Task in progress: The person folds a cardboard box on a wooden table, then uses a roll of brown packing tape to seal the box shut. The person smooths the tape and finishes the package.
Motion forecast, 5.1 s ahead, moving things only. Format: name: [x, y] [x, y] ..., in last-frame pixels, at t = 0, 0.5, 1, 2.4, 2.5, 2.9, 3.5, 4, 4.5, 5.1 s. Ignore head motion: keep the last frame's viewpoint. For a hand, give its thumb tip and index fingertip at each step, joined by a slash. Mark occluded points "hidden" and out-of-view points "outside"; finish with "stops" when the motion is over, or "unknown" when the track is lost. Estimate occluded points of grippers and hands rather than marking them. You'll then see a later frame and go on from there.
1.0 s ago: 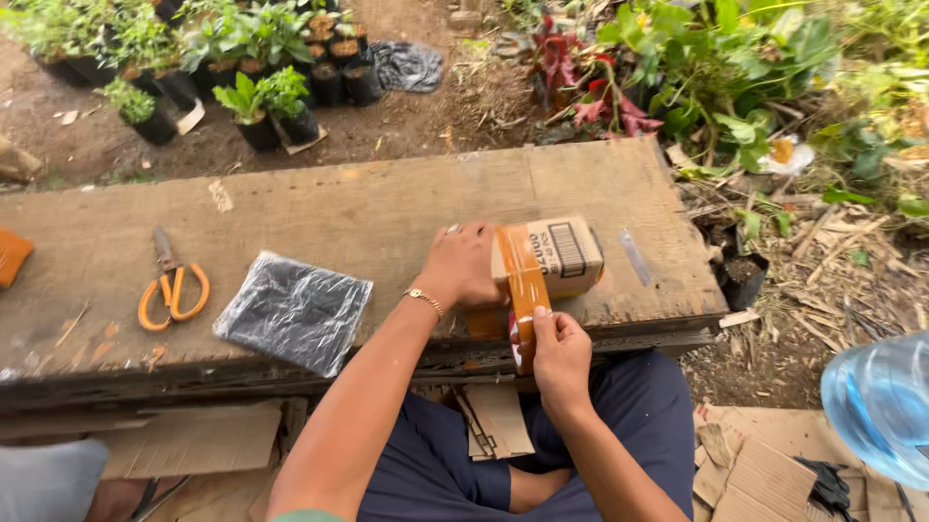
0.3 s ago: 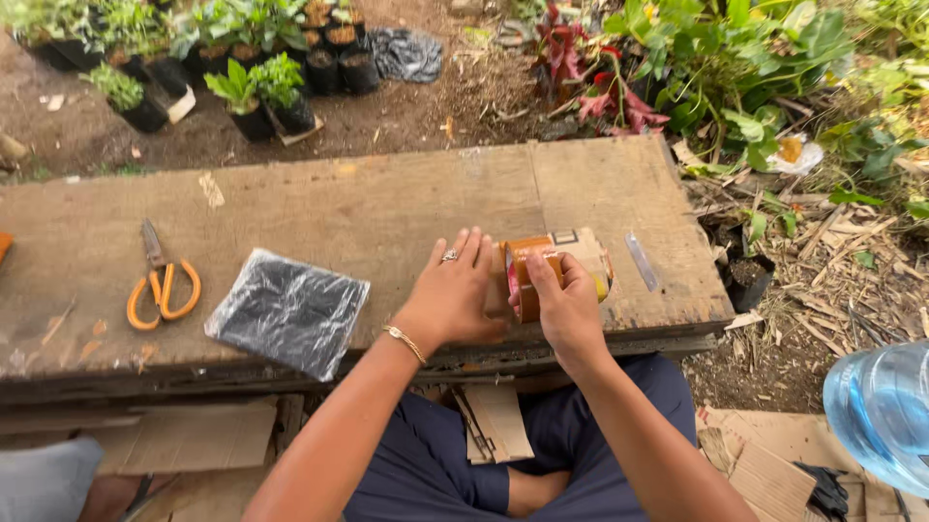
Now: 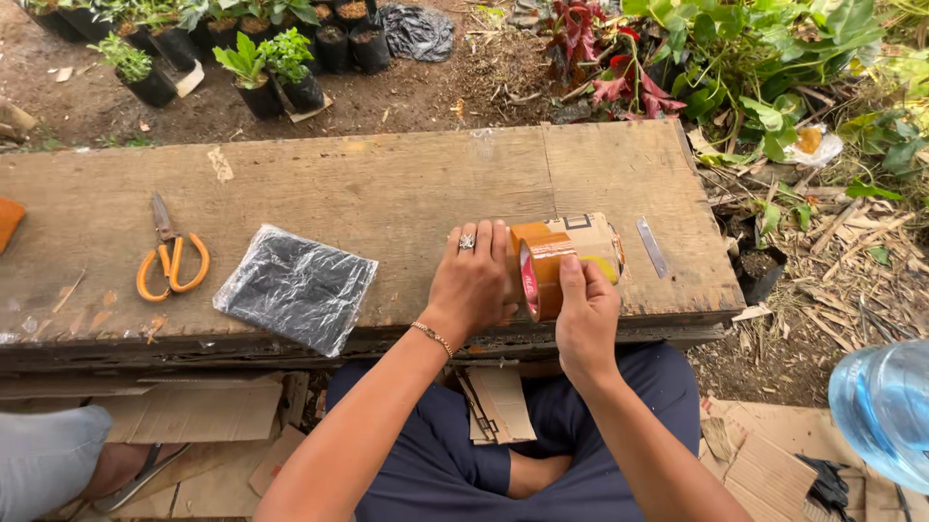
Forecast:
roll of brown packing tape: [546, 278] [540, 343] [535, 349] [543, 333] [540, 347] [530, 350] [549, 316] [544, 277] [529, 353] [530, 354]
left hand: [510, 306]/[495, 217] [503, 296]/[496, 218] [501, 289]/[508, 218] [502, 292]/[502, 226] [499, 286]/[502, 225] [505, 297]/[505, 223] [509, 275]/[505, 265] [506, 295]/[497, 217] [511, 298]/[501, 219] [523, 320]/[497, 269]
right hand: [570, 256]/[549, 270] [559, 317]/[544, 337] [556, 319]/[538, 336] [561, 309]/[541, 317] [558, 320]/[539, 326] [549, 329]/[531, 339] [563, 296]/[549, 287] [561, 241]/[538, 259] [546, 322]/[530, 340] [549, 315]/[534, 332]

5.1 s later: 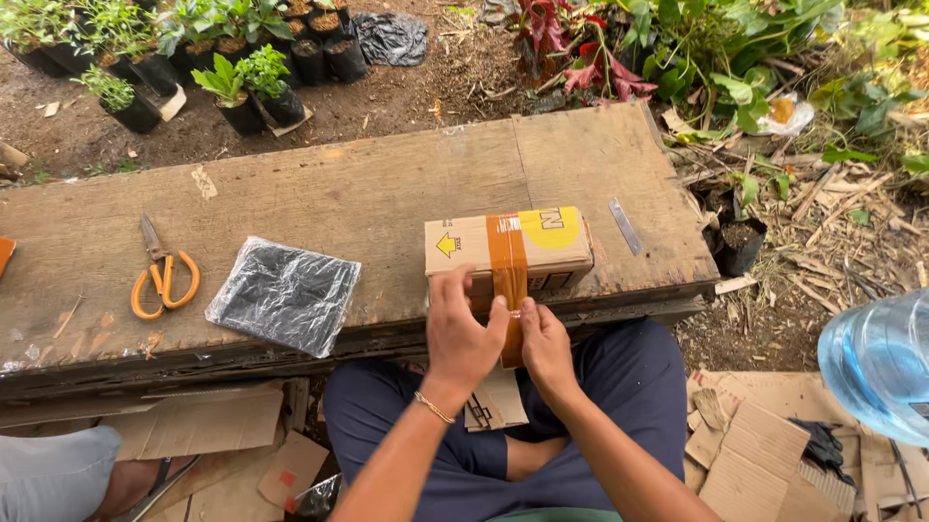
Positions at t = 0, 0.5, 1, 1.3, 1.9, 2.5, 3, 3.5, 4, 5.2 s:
cardboard box with yellow print: [508, 254] [508, 254] [508, 254] [508, 254] [508, 254] [508, 254] [496, 248] [547, 234] [530, 228] [502, 211]
roll of brown packing tape: [512, 339] [517, 333] [514, 342] [514, 344] [508, 347] [509, 349] [500, 375] [423, 270] [394, 257] [394, 257]
thin metal cutter blade: [624, 226] [611, 230] [590, 303] [580, 293] [563, 274] [609, 251] [640, 235] stops
left hand: [500, 306]/[471, 260] [508, 297]/[512, 293] [513, 305]/[522, 309] [511, 305]/[522, 306] [508, 305]/[520, 307] [507, 310]/[519, 312] [516, 333]/[527, 339] [465, 273]/[465, 244] [483, 297]/[471, 253] [513, 318]/[493, 292]
right hand: [530, 302]/[518, 320] [596, 268]/[622, 238] [613, 331]/[609, 309] [572, 305]/[553, 284] [598, 278]/[591, 268] [566, 240]/[587, 193] [484, 290]/[487, 202] [547, 219]/[577, 196] [573, 246]/[564, 232] [548, 295]/[549, 282]

